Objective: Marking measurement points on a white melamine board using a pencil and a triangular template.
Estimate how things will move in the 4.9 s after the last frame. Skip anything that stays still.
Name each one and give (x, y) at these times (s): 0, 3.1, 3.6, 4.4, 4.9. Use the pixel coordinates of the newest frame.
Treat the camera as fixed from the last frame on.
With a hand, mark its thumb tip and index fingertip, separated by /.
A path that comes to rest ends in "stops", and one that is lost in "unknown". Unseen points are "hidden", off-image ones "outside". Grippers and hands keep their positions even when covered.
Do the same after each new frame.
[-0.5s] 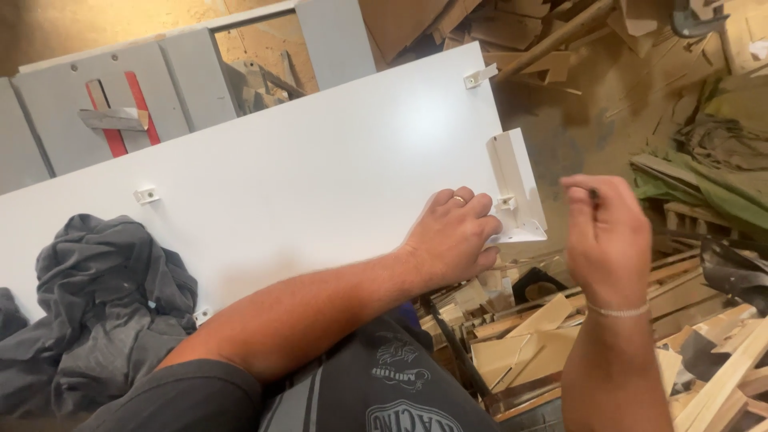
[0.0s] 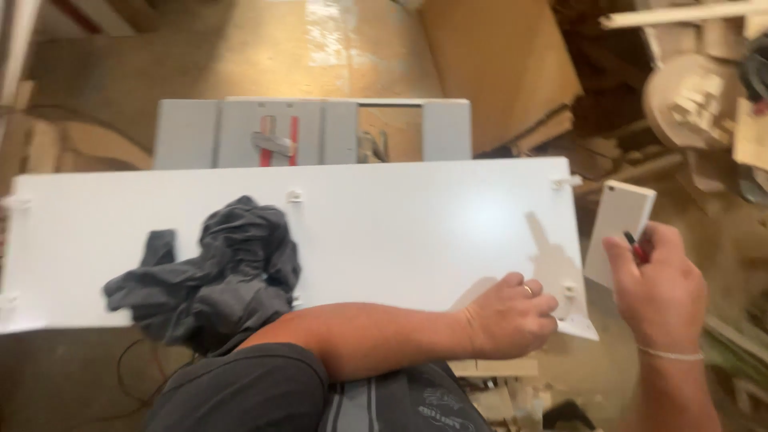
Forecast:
left hand: (544, 327)/(533, 328) outside outside outside outside

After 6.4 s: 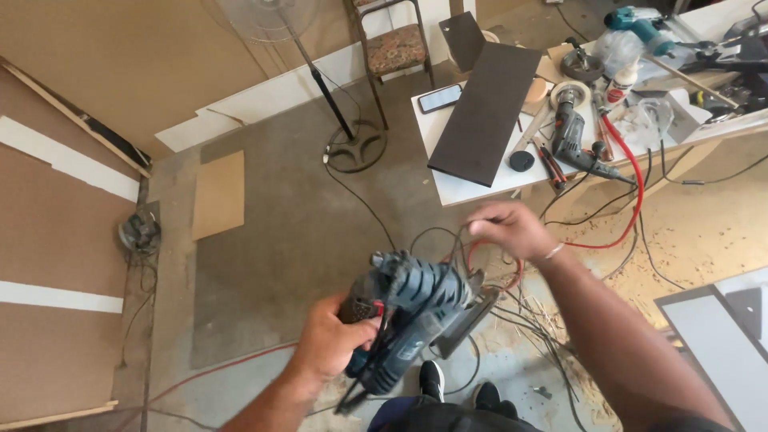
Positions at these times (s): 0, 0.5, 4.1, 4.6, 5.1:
blue-grey corded jigsaw: (414, 314) (305, 189) (392, 43) stops
extension cord with black and white socket: (414, 266) (414, 266) hidden hidden (428, 282)
left hand: (376, 323)/(377, 321) (295, 223)/(283, 215) unknown
right hand: (469, 230)/(464, 230) (386, 320)/(387, 324) unknown

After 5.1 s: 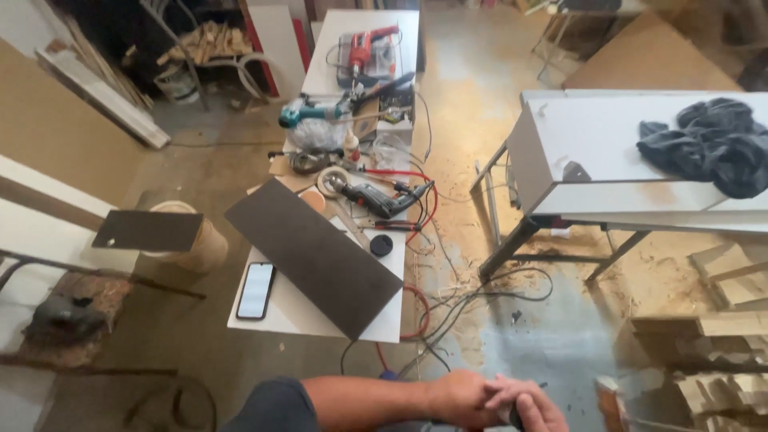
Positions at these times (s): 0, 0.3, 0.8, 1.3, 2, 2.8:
extension cord with black and white socket: (509, 414) (539, 373) (463, 314) (410, 281) (473, 234) (499, 257)
black drill power plug: hidden (414, 187) (414, 187) (402, 187) (484, 218) (505, 242)
left hand: (501, 420)/(507, 405) (540, 365)/(529, 361) (483, 306)/(489, 312) (414, 284)/(423, 293) (463, 231)/(471, 250) (487, 242)/(494, 265)
right hand: (520, 397)/(492, 402) (552, 345)/(538, 364) (482, 229)/(483, 244) (400, 194)/(410, 199) (489, 214)/(487, 212) (504, 248)/(509, 236)

